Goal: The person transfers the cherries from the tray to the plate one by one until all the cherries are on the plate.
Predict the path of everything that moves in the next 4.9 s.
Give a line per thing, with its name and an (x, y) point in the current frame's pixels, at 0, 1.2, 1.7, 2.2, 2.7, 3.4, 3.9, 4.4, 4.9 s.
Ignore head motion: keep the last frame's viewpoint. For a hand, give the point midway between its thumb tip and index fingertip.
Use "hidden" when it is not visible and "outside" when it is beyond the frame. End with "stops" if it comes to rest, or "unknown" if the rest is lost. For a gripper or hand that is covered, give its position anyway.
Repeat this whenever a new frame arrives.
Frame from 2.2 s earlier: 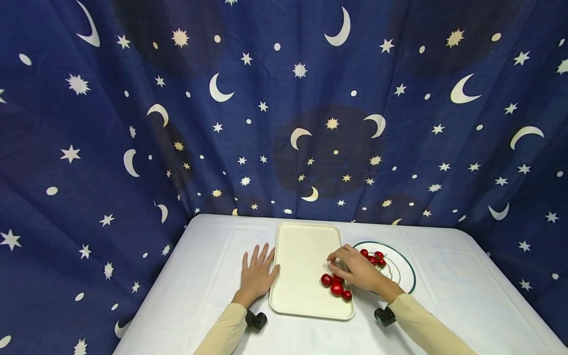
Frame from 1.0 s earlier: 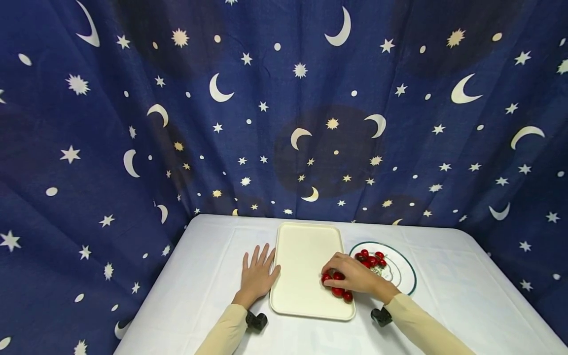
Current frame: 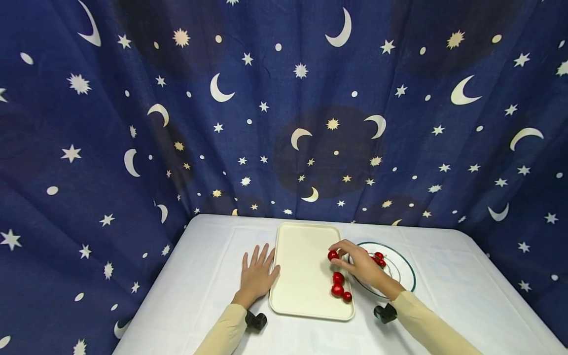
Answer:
large red cherry: (333, 255) (362, 256) (361, 257) hidden hidden hidden hidden hidden hidden
large red cherry: (338, 279) (338, 279) (338, 279) (338, 279) (338, 274) (345, 261) (356, 255) (360, 258) (360, 259)
right hand: (340, 258) (369, 256) (361, 255) (341, 276) (341, 277) (349, 263) (359, 255) (365, 259) (363, 259)

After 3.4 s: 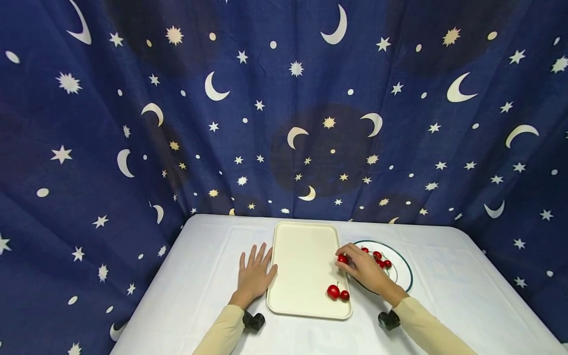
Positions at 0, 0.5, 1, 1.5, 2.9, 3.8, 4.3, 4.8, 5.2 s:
large red cherry: (343, 259) (353, 254) (358, 257) (358, 258) (362, 257) stops
large red cherry: (333, 292) (333, 292) (333, 292) (333, 292) (334, 288) (345, 257) (355, 257) stops
right hand: (346, 262) (357, 254) (363, 258) (361, 257) (338, 292) (353, 257) (362, 258) (363, 255) (350, 270)

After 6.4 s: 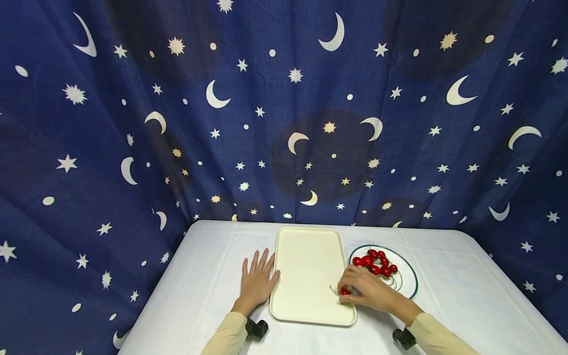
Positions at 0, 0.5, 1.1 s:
small red cherry: (345, 293) (352, 272) (370, 279)
right hand: (348, 298) (356, 276) (374, 262)

